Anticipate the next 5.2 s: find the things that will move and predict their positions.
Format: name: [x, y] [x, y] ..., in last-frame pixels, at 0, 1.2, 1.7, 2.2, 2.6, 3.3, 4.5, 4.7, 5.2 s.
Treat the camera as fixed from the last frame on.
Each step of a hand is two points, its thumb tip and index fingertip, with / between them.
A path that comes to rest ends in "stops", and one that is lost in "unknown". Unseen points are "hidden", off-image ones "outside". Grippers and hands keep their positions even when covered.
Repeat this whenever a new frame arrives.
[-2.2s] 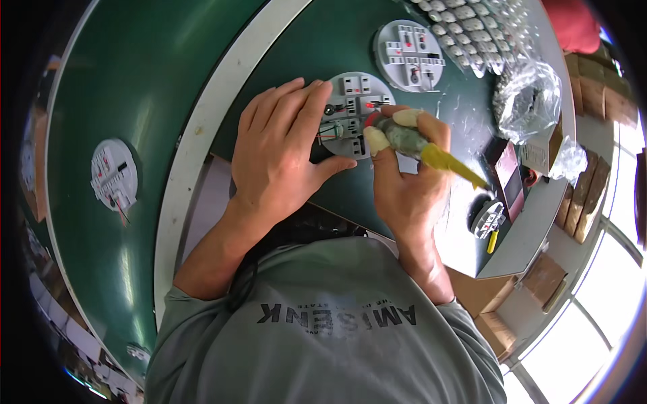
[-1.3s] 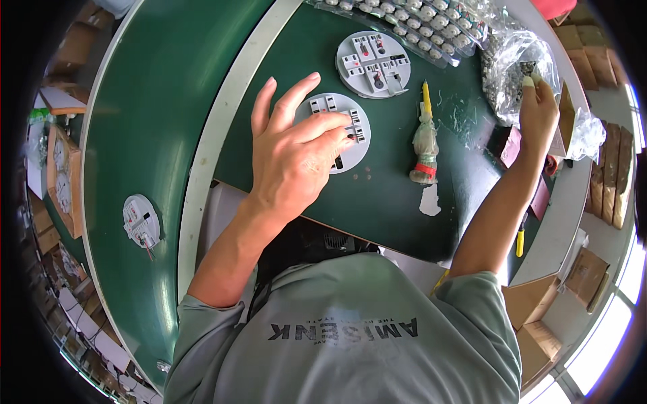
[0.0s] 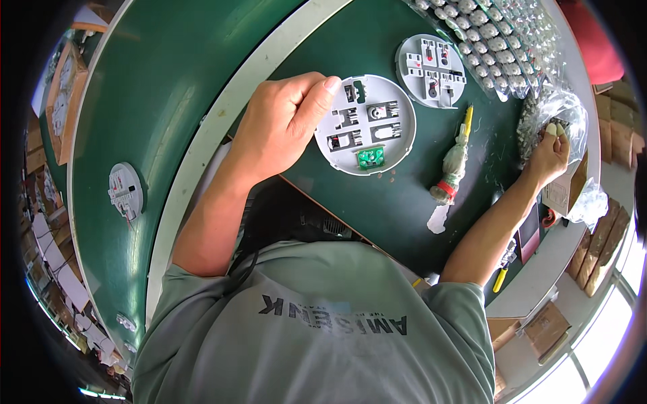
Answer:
round gray plastic housing: [365, 125] [352, 126] [356, 117] outside outside outside hidden hidden outside
round gray plastic housing: hidden hidden outside outside outside outside [333, 119] [337, 119] [346, 118]
small metal contact: hidden hidden hidden hidden hidden hidden hidden [343, 132] [357, 120]
left hand: [332, 81]/[315, 111] [322, 83]/[312, 107] [323, 83]/[316, 102] outside outside outside [319, 126]/[312, 80] [322, 161]/[333, 81] [339, 163]/[328, 88]
right hand: [551, 126]/[554, 126] [542, 125]/[546, 126] [537, 127]/[539, 127] [515, 119]/[519, 119] [515, 117]/[517, 117] [513, 116]/[517, 116] [421, 136]/[430, 127] [356, 151]/[357, 137] [353, 158]/[358, 143]

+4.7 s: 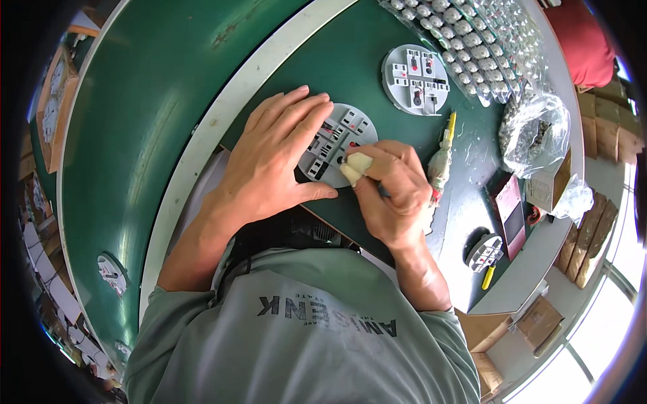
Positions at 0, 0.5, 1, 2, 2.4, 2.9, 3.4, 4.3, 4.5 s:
glue bottle with yellow end and red band: [441, 164] [441, 164] [441, 164] [441, 164] [441, 164] [441, 164] [444, 182] [428, 154] [421, 165]
round gray plastic housing: [336, 145] [345, 145] [357, 128] [361, 129] [363, 131] [363, 129] [366, 126] stops
small LED module with red wires: hidden hidden hidden [341, 145] [335, 144] [349, 146] [354, 139] stops
small metal contact: [342, 161] [364, 151] [388, 142] stops
left hand: [322, 187]/[330, 103] [340, 189]/[325, 111] [359, 177]/[334, 100] [343, 176]/[338, 88] [348, 173]/[345, 91] [352, 177]/[342, 95] [354, 170]/[347, 95] stops
right hand: [357, 176]/[358, 163] [354, 184]/[358, 170] outside [361, 158]/[358, 138] [358, 166]/[347, 153] [447, 173]/[479, 155] [401, 181]/[440, 154] [387, 152]/[424, 132] [379, 150]/[413, 135]

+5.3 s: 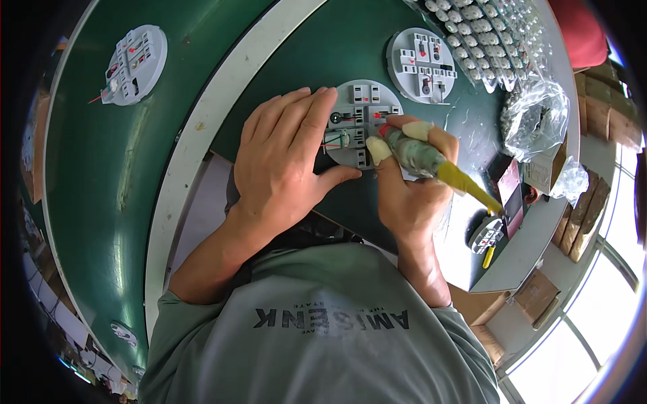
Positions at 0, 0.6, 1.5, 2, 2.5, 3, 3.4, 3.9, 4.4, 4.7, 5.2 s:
glue bottle with yellow end and red band: [425, 160] [461, 150] stops
round gray plastic housing: [360, 124] [377, 132] [407, 126] [421, 111] [386, 122] [386, 113] [384, 113] [387, 109] [388, 104] [386, 108] [383, 107]
left hand: [342, 170]/[333, 91] [365, 160]/[368, 122] [361, 178]/[372, 106] [343, 72]/[355, 109] [346, 74]/[333, 117] [346, 68]/[316, 117] [340, 70]/[326, 116] [337, 66]/[320, 118] [339, 62]/[327, 114] [337, 68]/[323, 116] [344, 73]/[340, 108]
right hand: [368, 149]/[402, 129] [467, 163]/[478, 151] [513, 109]/[520, 109] [528, 114]/[529, 112] [531, 116]/[530, 116] [530, 119]/[531, 116] [531, 120]/[536, 120] [531, 120]/[537, 122] stops

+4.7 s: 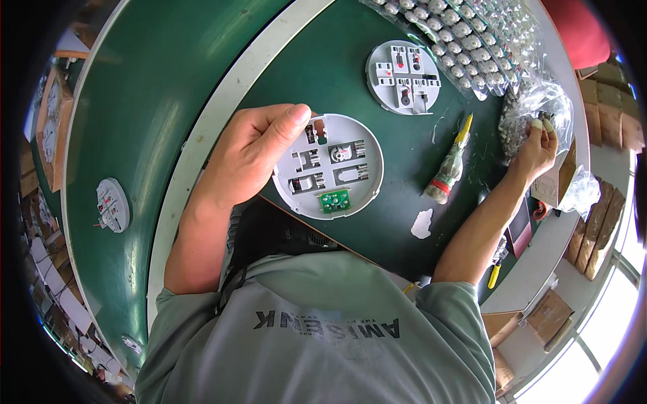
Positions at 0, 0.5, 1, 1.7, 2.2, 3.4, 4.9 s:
round gray plastic housing: [329, 167] [333, 163] [198, 56] stops
round gray plastic housing: hidden hidden outside outside [367, 131] [380, 121] [379, 93]
left hand: [301, 107]/[298, 151] [310, 108]/[315, 139] [237, 23]/[223, 3] outside [330, 97]/[322, 94] [356, 168]/[359, 98] [358, 140]/[365, 63]
right hand: [536, 120]/[543, 122] [537, 122]/[544, 122] [528, 122]/[534, 120] [530, 122]/[534, 121] [561, 126]/[564, 128] outside [440, 138]/[444, 118]

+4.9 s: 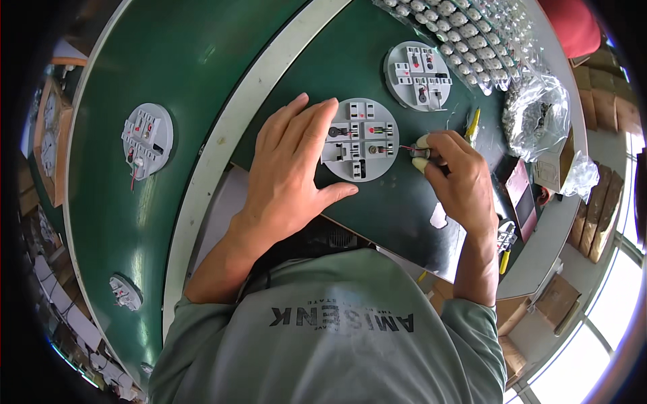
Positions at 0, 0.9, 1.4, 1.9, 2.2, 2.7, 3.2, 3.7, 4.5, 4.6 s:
glue bottle with yellow end and red band: [471, 131] [471, 131] [484, 159] [390, 120] [397, 125] [431, 126] [477, 150] [477, 129] stops
round gray plastic housing: [358, 140] [362, 118] [367, 116] [364, 108] [370, 101] [375, 99] [389, 91] [400, 84] [420, 49] [407, 55]
small LED module with red wires: [421, 153] [339, 150] [364, 115] [364, 115] [364, 115] [364, 115] [364, 115] hidden hidden hidden
left hand: [342, 186]/[335, 101] [355, 168]/[351, 95] [354, 170]/[350, 90] [352, 156]/[349, 87] [357, 152]/[357, 85] [358, 152]/[359, 77] [375, 136]/[381, 80] [389, 111]/[391, 96] [391, 58]/[379, 53] [371, 37]/[366, 52]
right hand: [429, 164]/[430, 143] [362, 159]/[352, 140] [474, 169]/[495, 157] [367, 155]/[399, 120] [374, 150]/[405, 121] [399, 129]/[434, 109] [473, 146]/[480, 140] [541, 124]/[544, 122] [544, 117]/[548, 116] [546, 118]/[550, 117]

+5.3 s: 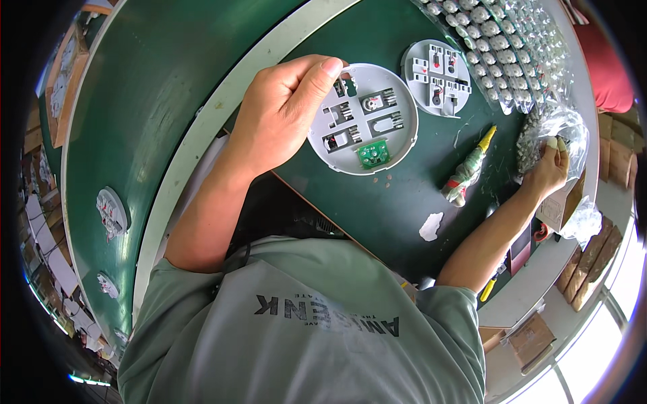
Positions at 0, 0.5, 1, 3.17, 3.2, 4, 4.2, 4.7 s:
round gray plastic housing: [363, 119] [362, 122] [359, 126] hidden hidden outside stops
round gray plastic housing: hidden hidden outside [346, 118] stops
small LED module with red wires: hidden hidden hidden hidden hidden hidden outside [508, 13]
left hand: [337, 63]/[341, 82] [331, 68]/[343, 79] [334, 74]/[342, 84] [330, 153]/[336, 86] stops
right hand: [551, 139]/[557, 138] [551, 140]/[556, 139] [550, 143]/[554, 142] [358, 143]/[360, 131] [359, 142]/[360, 131] [512, 25]/[513, 4] [501, 9]/outside [505, 31]/[508, 12]

